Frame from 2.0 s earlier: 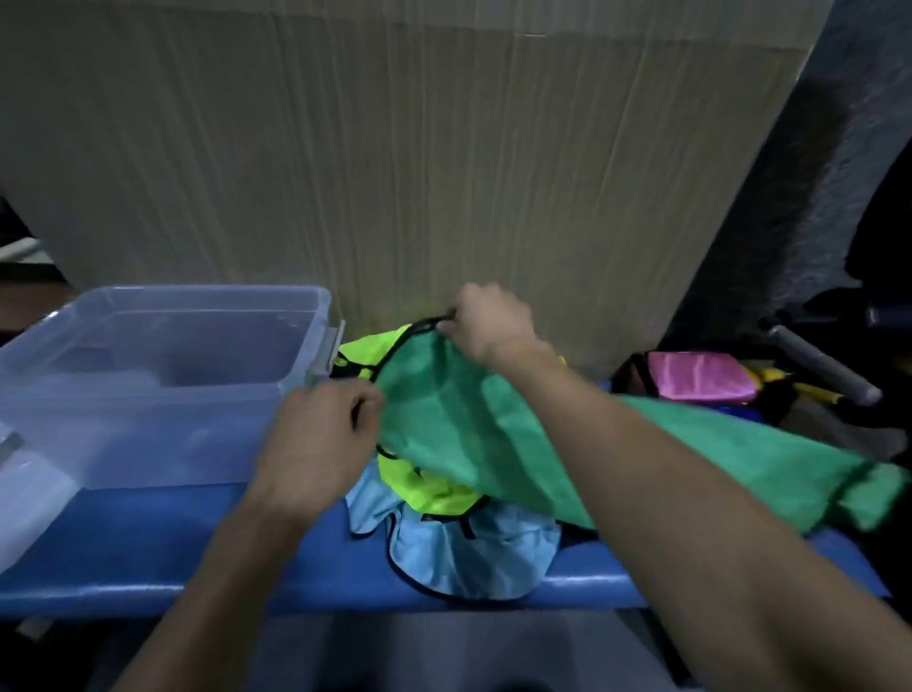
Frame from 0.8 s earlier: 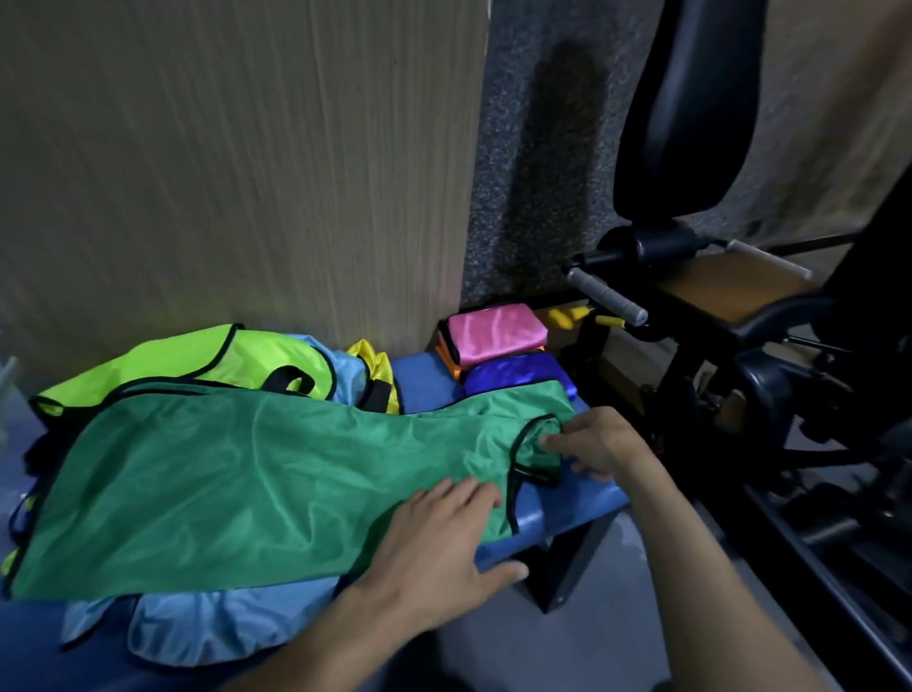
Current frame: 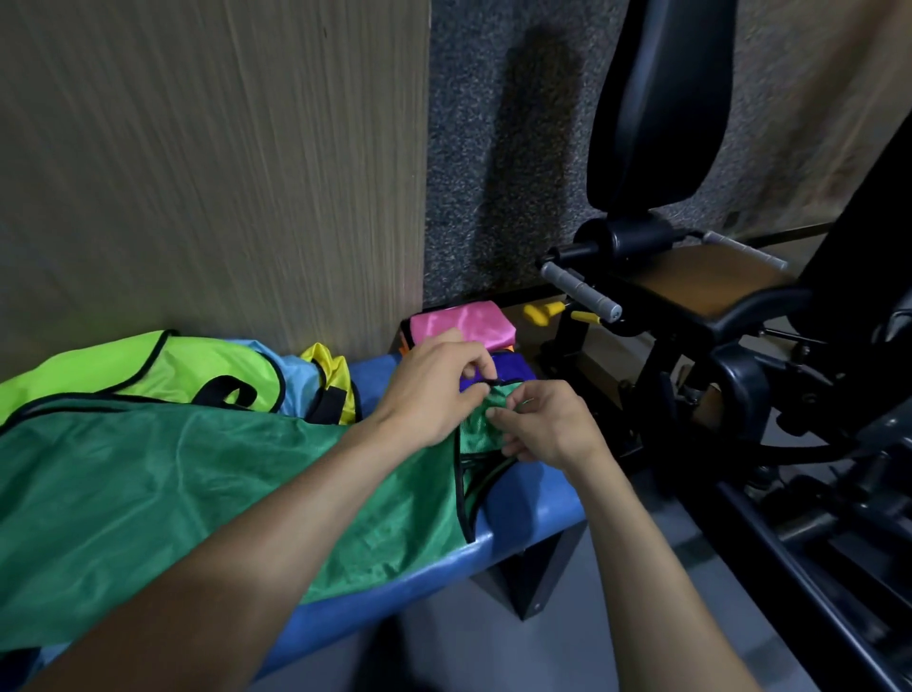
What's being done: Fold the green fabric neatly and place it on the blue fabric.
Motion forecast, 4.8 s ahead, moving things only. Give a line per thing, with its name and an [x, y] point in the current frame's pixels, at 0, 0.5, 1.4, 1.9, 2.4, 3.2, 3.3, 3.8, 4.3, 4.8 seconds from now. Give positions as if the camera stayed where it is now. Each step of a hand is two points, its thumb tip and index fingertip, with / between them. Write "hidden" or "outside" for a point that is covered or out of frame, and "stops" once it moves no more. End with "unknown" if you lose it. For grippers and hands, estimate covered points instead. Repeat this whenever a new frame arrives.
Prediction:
green fabric vest with black trim: [221, 492] [212, 485] [201, 490] [217, 482] [209, 479] [199, 462] [200, 463] [234, 488] [237, 495] [236, 507]
left hand: [488, 387]/[490, 382] [487, 380]/[481, 381] [462, 343]/[458, 361] [482, 378]/[458, 387] [471, 353]/[469, 360] [478, 335]/[481, 325] [479, 335]/[482, 324] [515, 439]/[515, 427] [487, 541]/[478, 503] [479, 562]/[450, 543]
right hand: [488, 412]/[507, 417] [467, 409]/[480, 428] [501, 356]/[471, 370] [533, 350]/[478, 368] [510, 369]/[479, 379] [505, 371]/[496, 386] [495, 371]/[488, 393] [514, 379]/[516, 391] [505, 411]/[527, 423] [515, 387]/[530, 403]

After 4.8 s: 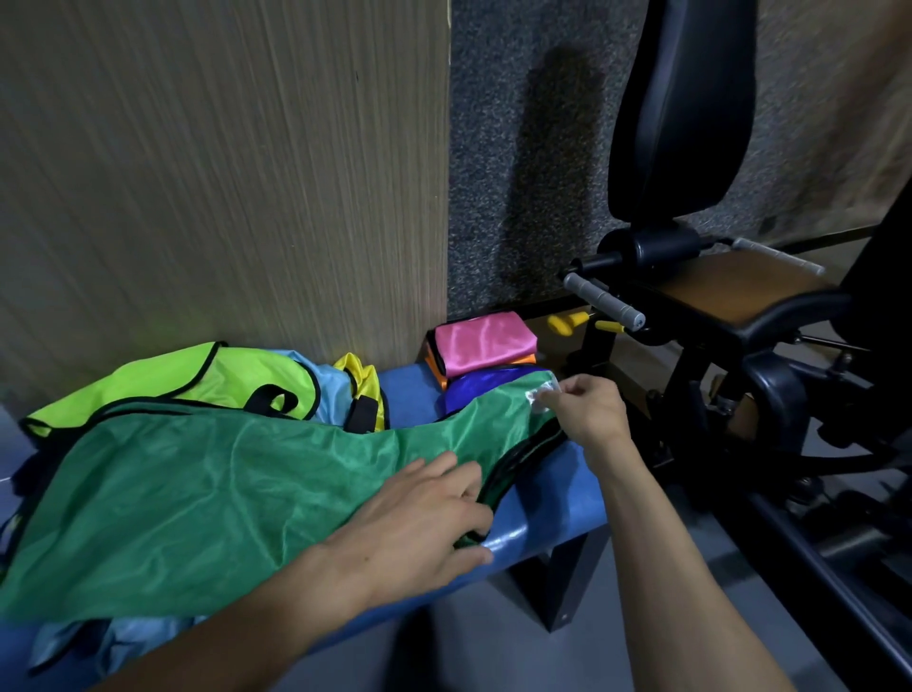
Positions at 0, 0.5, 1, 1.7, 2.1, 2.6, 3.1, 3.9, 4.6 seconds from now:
green fabric vest with black trim: [278, 499] [274, 499] [274, 495] [275, 497] [277, 497] [276, 512] [287, 515] [337, 527] [335, 516]
left hand: [499, 555]/[471, 537] [469, 538]/[442, 530] [487, 545]/[461, 521] [480, 495]/[484, 466] [489, 518]/[469, 507] [500, 566]/[496, 558] [509, 568]/[506, 548] [323, 424]/[305, 410] [275, 371]/[268, 381]
right hand: [535, 393]/[551, 408] [542, 397]/[551, 399] [535, 391]/[541, 394] [528, 391]/[538, 395] [530, 391]/[540, 393] [535, 392]/[537, 395] [543, 389]/[540, 393] [551, 422]/[565, 437] [554, 418]/[567, 436]

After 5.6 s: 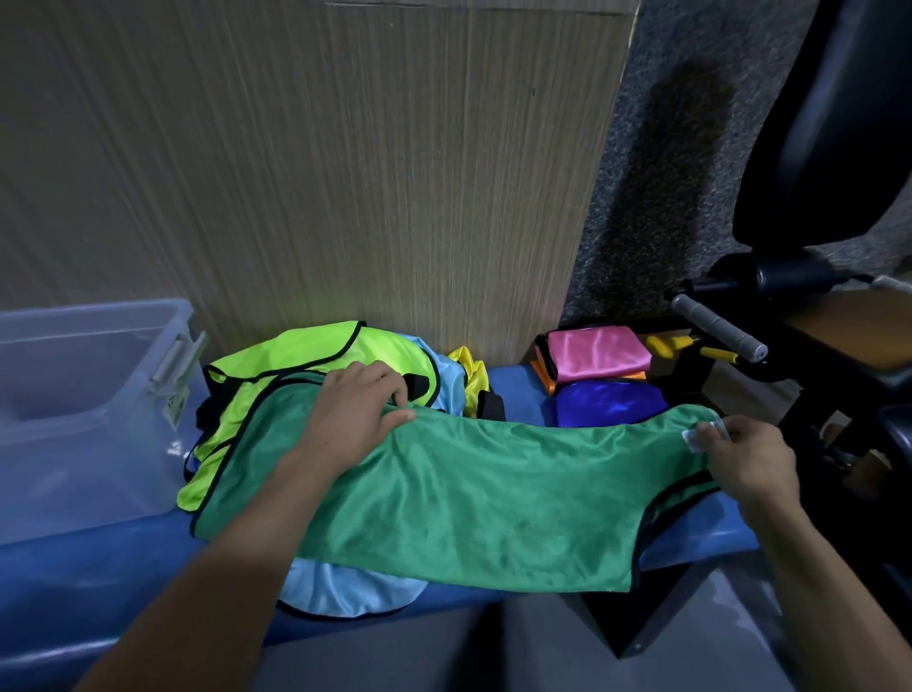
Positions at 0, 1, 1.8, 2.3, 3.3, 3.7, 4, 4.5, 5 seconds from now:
green fabric vest with black trim: [463, 492] [364, 498] [356, 495] [357, 489] [342, 484] [365, 468] [368, 477] [366, 472] [505, 523]
left hand: [416, 412]/[402, 408] [312, 384]/[324, 388] [337, 380]/[352, 382] [338, 411]/[342, 404] [315, 376]/[305, 412] [266, 373]/[268, 386] [277, 380]/[256, 351] [423, 495]/[413, 408] [507, 533]/[496, 467]
right hand: [693, 425]/[695, 444] [335, 380]/[346, 382] [337, 363]/[345, 351] [343, 367]/[350, 368] [328, 358]/[329, 337] [442, 397]/[458, 386] [454, 430]/[467, 449] [448, 415]/[451, 422] [580, 460]/[584, 484]

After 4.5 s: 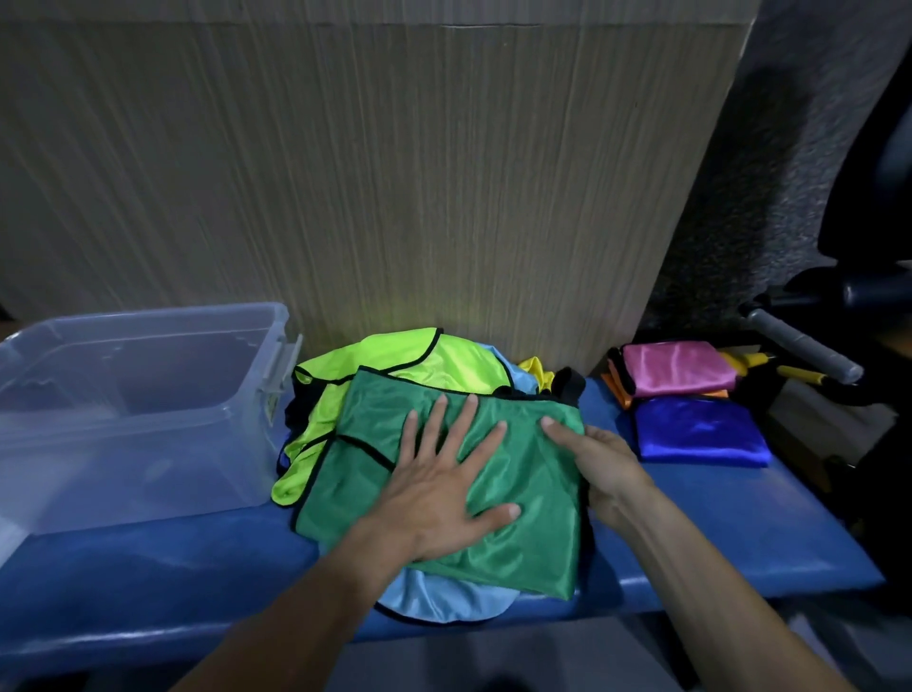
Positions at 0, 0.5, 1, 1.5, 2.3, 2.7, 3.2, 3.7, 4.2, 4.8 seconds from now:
green fabric vest with black trim: [456, 478] [596, 540] [610, 539] [591, 553] [530, 521] [534, 529] [538, 499] [540, 509] [610, 486] [572, 463]
left hand: [516, 505]/[504, 417] [604, 550]/[585, 481] [599, 533]/[578, 464] [577, 486]/[590, 464] [500, 441]/[502, 401] [492, 448]/[494, 407] [567, 588]/[566, 559] [516, 608]/[525, 538] [561, 440]/[545, 440] [529, 403]/[536, 409]
right hand: [537, 426]/[536, 433] [673, 480]/[679, 506] [689, 495]/[696, 509] [630, 461]/[627, 435] [538, 660]/[553, 570] [596, 648]/[591, 637] [595, 658]/[562, 602] [599, 565]/[586, 545] [676, 426]/[664, 409] [617, 497]/[621, 465]

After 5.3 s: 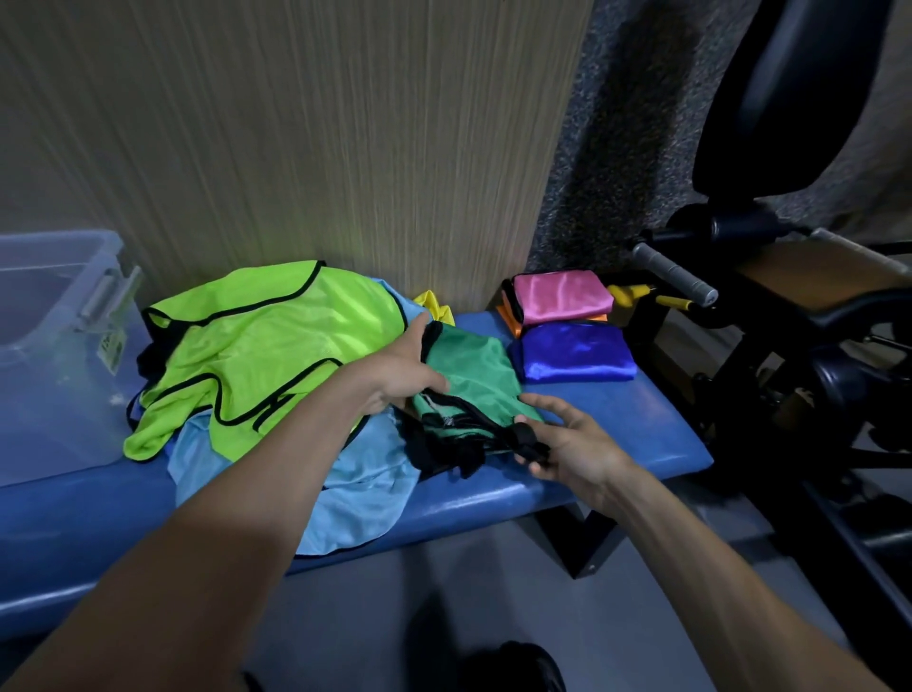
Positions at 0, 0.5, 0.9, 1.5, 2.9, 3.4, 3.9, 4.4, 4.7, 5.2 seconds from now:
green fabric vest with black trim: [473, 392] [488, 407] [477, 400] [477, 403] [480, 404] [482, 404] [479, 401] [475, 394] [474, 401] [471, 405]
left hand: [448, 389]/[429, 316] [486, 404]/[497, 383] [488, 450]/[507, 427] [487, 447]/[508, 434] [487, 449]/[508, 438] [489, 448]/[512, 433] [499, 453]/[516, 444] [464, 418]/[494, 415] [465, 503]/[435, 466] [436, 473]/[449, 489]
right hand: [513, 419]/[513, 399] [527, 462]/[535, 431] [519, 495]/[517, 473] [550, 506]/[547, 510] [555, 481]/[568, 495] [557, 524]/[538, 477] [545, 470]/[538, 465] [513, 429]/[527, 404] [503, 421]/[526, 424] [497, 462]/[508, 440]

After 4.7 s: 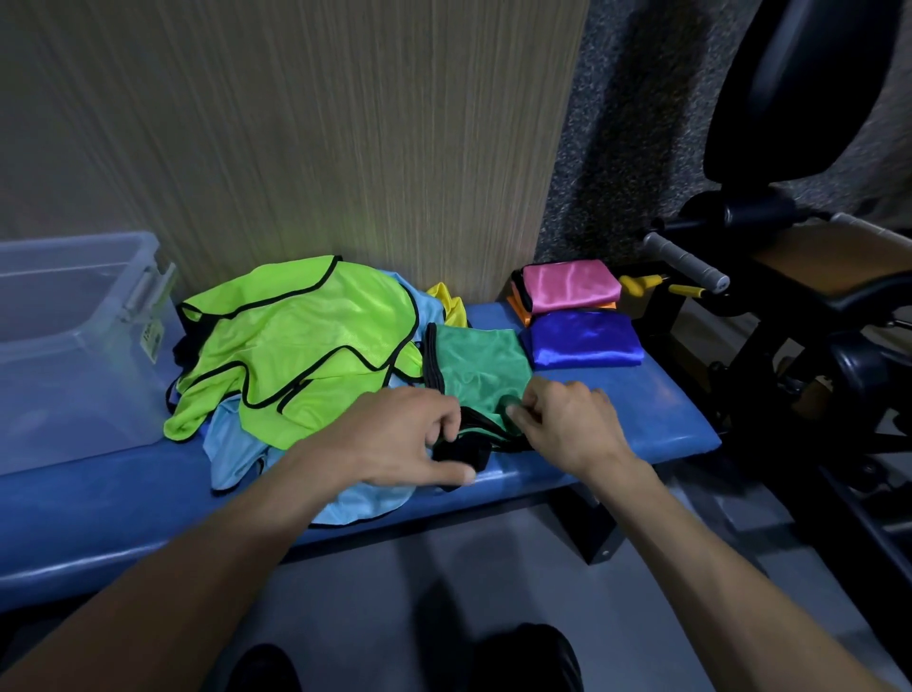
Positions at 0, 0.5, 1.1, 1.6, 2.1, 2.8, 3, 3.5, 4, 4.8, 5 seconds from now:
green fabric vest with black trim: [482, 382] [479, 386] [480, 381] [481, 384] [481, 382] [483, 380] [488, 382] [502, 429] [486, 417] [497, 411] [514, 410]
left hand: [473, 475]/[446, 442] [447, 448]/[459, 464] [462, 452]/[455, 453] [453, 461]/[460, 459] [457, 403]/[461, 397] [447, 438]/[458, 395] [454, 427]/[455, 404] [474, 414]/[445, 445] [445, 374]/[420, 411] [461, 364]/[445, 417] [489, 371]/[460, 406]
right hand: [511, 402]/[533, 406] [505, 440]/[515, 419] [495, 446]/[492, 398] [476, 456]/[462, 393] [482, 471]/[468, 407] [530, 438]/[511, 405] [540, 435]/[524, 408] [562, 430]/[555, 422] [536, 381]/[540, 389] [518, 365]/[538, 390] [534, 361]/[558, 380]

